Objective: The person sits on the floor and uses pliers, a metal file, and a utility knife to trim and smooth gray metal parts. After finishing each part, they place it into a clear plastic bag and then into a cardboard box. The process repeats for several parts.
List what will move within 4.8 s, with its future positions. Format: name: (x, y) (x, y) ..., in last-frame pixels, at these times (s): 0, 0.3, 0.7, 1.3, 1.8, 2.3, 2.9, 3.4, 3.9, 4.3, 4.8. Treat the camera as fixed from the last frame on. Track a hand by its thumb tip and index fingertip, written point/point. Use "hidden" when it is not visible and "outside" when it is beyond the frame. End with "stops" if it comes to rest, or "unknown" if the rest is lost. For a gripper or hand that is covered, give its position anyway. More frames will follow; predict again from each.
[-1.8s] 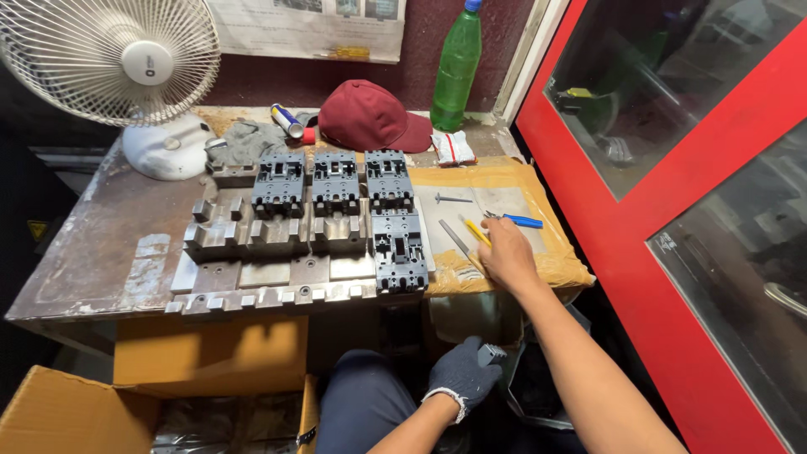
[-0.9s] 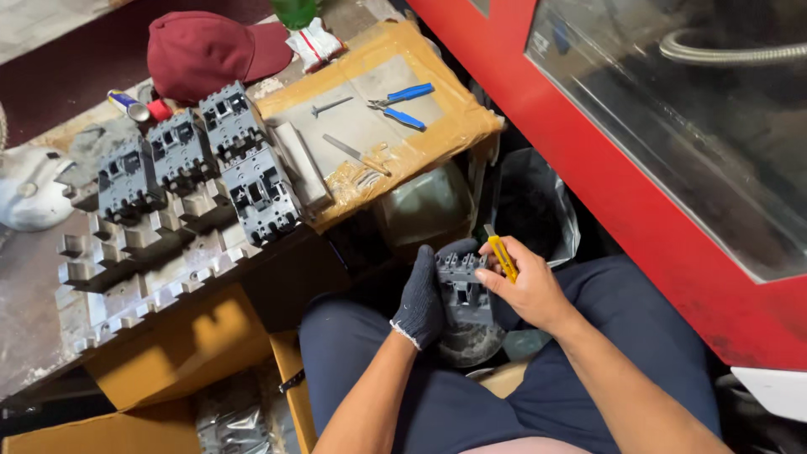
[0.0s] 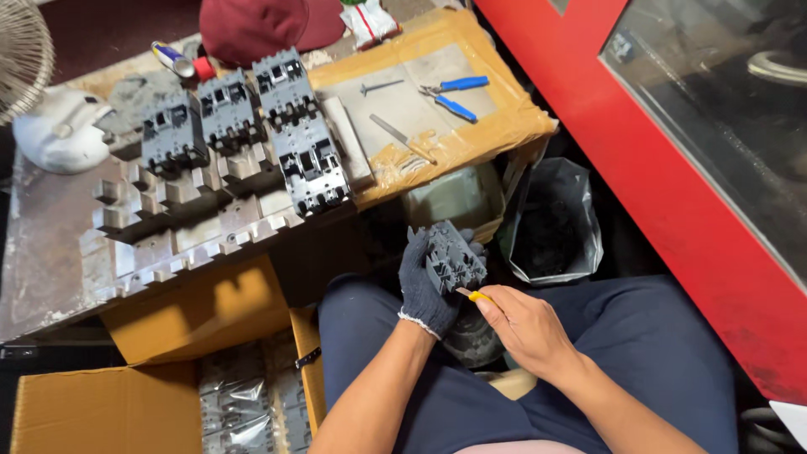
yellow utility knife: (482, 299) (472, 297) (472, 299) (475, 313) (455, 318) (485, 289) (482, 279) (481, 285) (491, 288) (472, 278) (470, 292)
gray molded housing part: (453, 257) (452, 255) (450, 258) (438, 251) (436, 257) (434, 253) (432, 254) (426, 252) (435, 248) (453, 252) (455, 255)
left hand: (421, 236)/(450, 227) (424, 233)/(454, 224) (425, 237)/(449, 230) (415, 239)/(437, 223) (421, 247)/(434, 221) (405, 236)/(429, 221) (403, 234)/(429, 219) (397, 235)/(424, 216) (415, 247)/(428, 202) (440, 253)/(445, 208) (439, 255)/(448, 213)
right hand: (484, 301)/(480, 292) (473, 300)/(476, 298) (472, 303)/(477, 307) (467, 317)/(470, 311) (454, 330)/(460, 318) (487, 299)/(489, 278) (486, 290)/(484, 268) (486, 293)/(482, 278) (498, 301)/(489, 280) (473, 291)/(492, 301) (473, 304)/(491, 307)

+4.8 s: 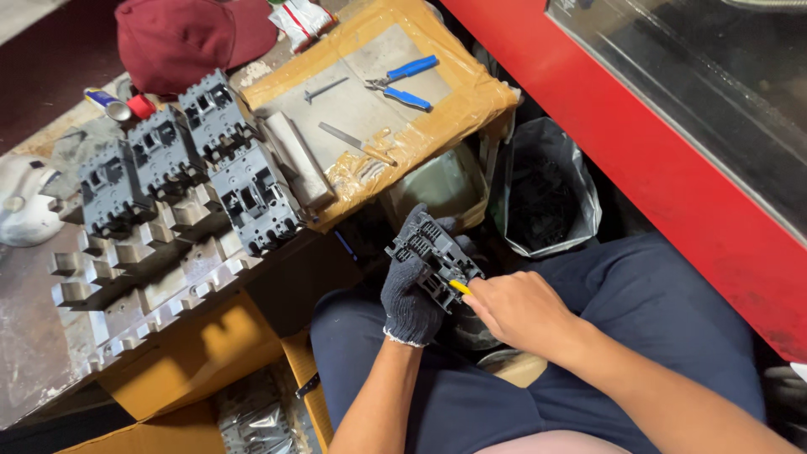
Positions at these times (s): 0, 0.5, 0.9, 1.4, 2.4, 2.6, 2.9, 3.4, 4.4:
yellow utility knife: (462, 289) (464, 277) (466, 293) (520, 253) (466, 282) (465, 282) (462, 295) (484, 313) (495, 306)
gray molded housing part: (435, 257) (443, 255) (434, 259) (451, 281) (446, 264) (447, 266) (442, 272) (441, 267) (432, 264)
left hand: (417, 262)/(422, 212) (431, 264)/(433, 212) (415, 261)/(424, 211) (398, 253)/(465, 235) (418, 269)/(445, 227) (424, 271)/(449, 233) (416, 270)/(445, 229) (403, 248)/(432, 213) (397, 247)/(419, 216)
right hand: (465, 301)/(486, 300) (468, 291)/(483, 295) (471, 305)/(482, 301) (492, 281)/(491, 251) (469, 299)/(488, 305) (469, 300)/(486, 304) (467, 310)/(486, 310) (487, 322)/(486, 314) (495, 316)/(484, 297)

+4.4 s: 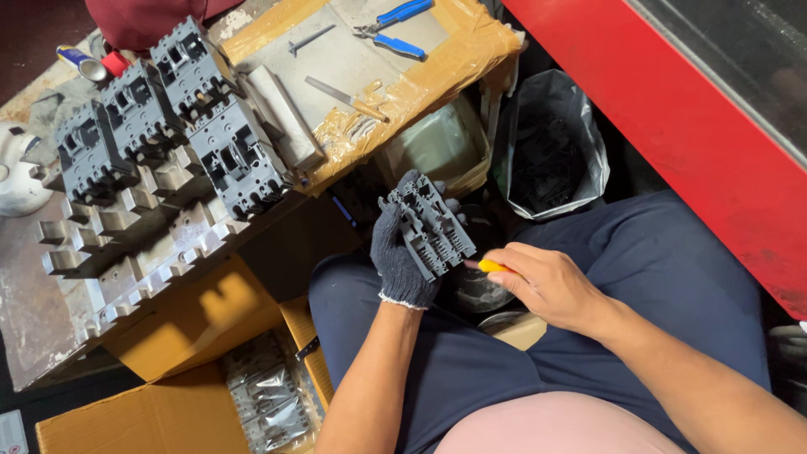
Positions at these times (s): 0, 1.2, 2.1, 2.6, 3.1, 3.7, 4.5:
yellow utility knife: (494, 267) (497, 246) (481, 263) (513, 257) (495, 257) (516, 240) (593, 194)
gray molded housing part: (429, 226) (425, 225) (427, 225) (423, 224) (432, 229) (430, 227) (519, 202)
left hand: (392, 208)/(416, 175) (396, 216)/(403, 175) (398, 216)/(408, 176) (395, 218)/(404, 177) (402, 223)/(418, 180) (398, 228)/(413, 165) (465, 196)/(455, 188)
right hand: (494, 278)/(483, 258) (504, 250)/(489, 242) (485, 271)/(478, 255) (491, 263)/(490, 248) (471, 279)/(474, 238) (516, 253)/(500, 224) (540, 205)/(559, 192)

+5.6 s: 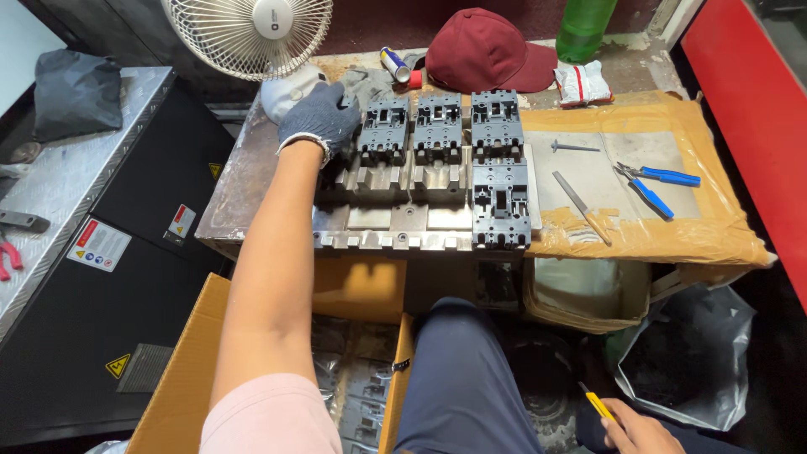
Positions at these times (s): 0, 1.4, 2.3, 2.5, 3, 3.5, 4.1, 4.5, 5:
yellow utility knife: (601, 407) (606, 418) (703, 394) (698, 420) (625, 213) stops
gray molded housing part: (501, 203) (501, 203) (652, 368) hidden hidden hidden hidden outside (585, 315)
left hand: (357, 107)/(342, 93) (374, 106)/(361, 102) (619, 387)/(626, 339) outside/(599, 439) (601, 442)/(596, 429) (609, 453)/(606, 442) (608, 439)/(607, 429) (599, 413)/(600, 402) (568, 302)/(606, 308)
right hand: (602, 419)/(596, 399) (601, 425)/(598, 408) (696, 411)/(699, 393) (692, 418)/(689, 397) (673, 268)/(657, 250) (621, 310)/(621, 296) (593, 275)/(595, 259) (624, 276)/(623, 260) (678, 405)/(663, 393)

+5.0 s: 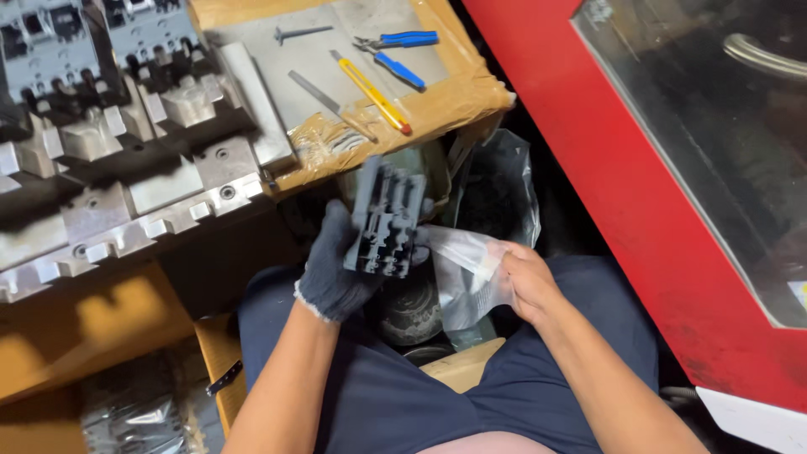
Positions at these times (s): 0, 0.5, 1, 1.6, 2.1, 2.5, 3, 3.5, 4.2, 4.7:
gray molded housing part: (386, 219) (382, 280) (392, 271) (388, 273) (446, 351) (416, 314) (411, 313) (423, 301) (414, 293) (426, 266)
clear plastic bag: (469, 272) (439, 269) (429, 272) (435, 261) (458, 238) (460, 229) (459, 238) (438, 245) (440, 239) (440, 267)
left hand: (358, 218)/(400, 205) (377, 288)/(395, 266) (396, 285)/(407, 258) (389, 285)/(405, 261) (450, 350)/(468, 317) (420, 314)/(435, 276) (415, 312)/(426, 271) (434, 313)/(431, 249) (420, 294)/(409, 261) (408, 288)/(405, 269)
right hand: (496, 250)/(484, 245) (462, 257)/(445, 265) (444, 272)/(434, 272) (450, 248)/(455, 273) (476, 230)/(471, 255) (478, 232)/(462, 236) (480, 241)/(457, 237) (460, 243)/(435, 254) (437, 284)/(448, 285) (452, 249)/(459, 256)

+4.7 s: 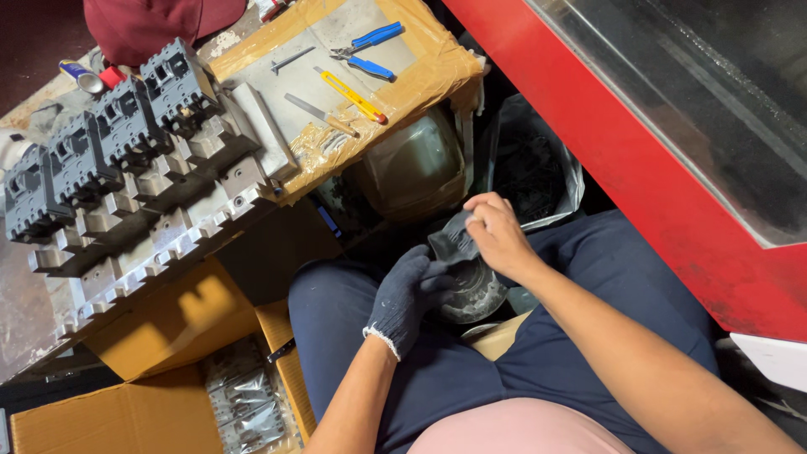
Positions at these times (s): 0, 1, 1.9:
gray molded housing part: (459, 242) (456, 293) (282, 343)
clear plastic bag: (459, 240) (458, 288) (278, 338)
left hand: (425, 262)/(428, 247) (417, 252)/(427, 233) (289, 359)/(271, 350)
right hand: (470, 220)/(478, 227) (467, 248)/(432, 279) (429, 306)/(411, 270)

